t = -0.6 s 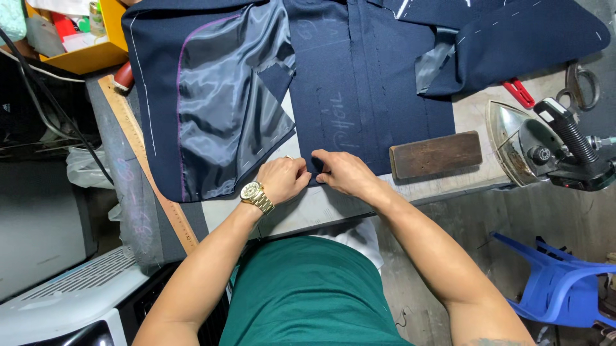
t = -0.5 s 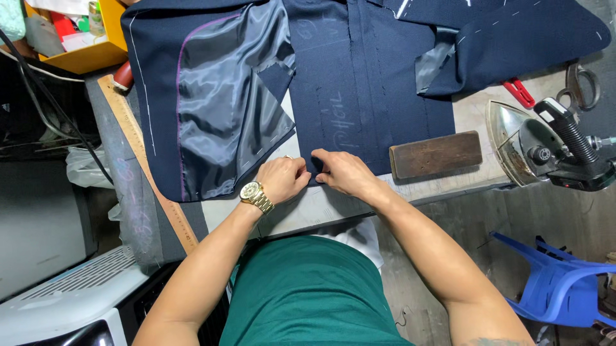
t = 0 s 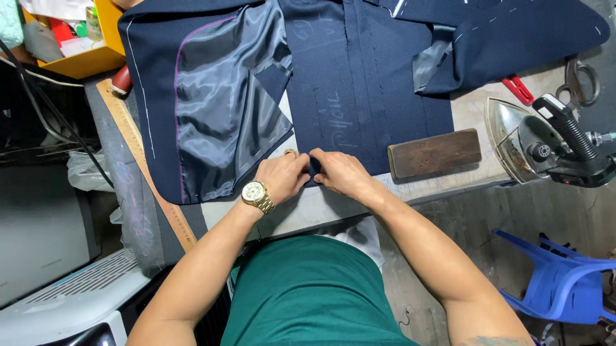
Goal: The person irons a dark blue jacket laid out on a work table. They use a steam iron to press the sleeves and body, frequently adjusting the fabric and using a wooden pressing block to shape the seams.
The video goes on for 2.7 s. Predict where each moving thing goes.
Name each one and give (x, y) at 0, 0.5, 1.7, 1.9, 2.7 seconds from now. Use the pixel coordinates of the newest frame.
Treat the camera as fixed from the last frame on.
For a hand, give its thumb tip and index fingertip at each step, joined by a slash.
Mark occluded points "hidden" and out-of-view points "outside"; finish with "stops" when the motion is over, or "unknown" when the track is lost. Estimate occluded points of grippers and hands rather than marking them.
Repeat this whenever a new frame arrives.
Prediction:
steam iron with black handle: (539, 143) (539, 143) (532, 143) (557, 147) (343, 230)
left hand: (305, 176)/(303, 169) (309, 177)/(305, 175) (321, 170)/(354, 171) (325, 168)/(351, 173) (314, 175)/(349, 172)
right hand: (318, 178)/(315, 159) (311, 198)/(310, 192) (538, 129)/(556, 120) (564, 129)/(576, 123) (373, 216)/(366, 224)

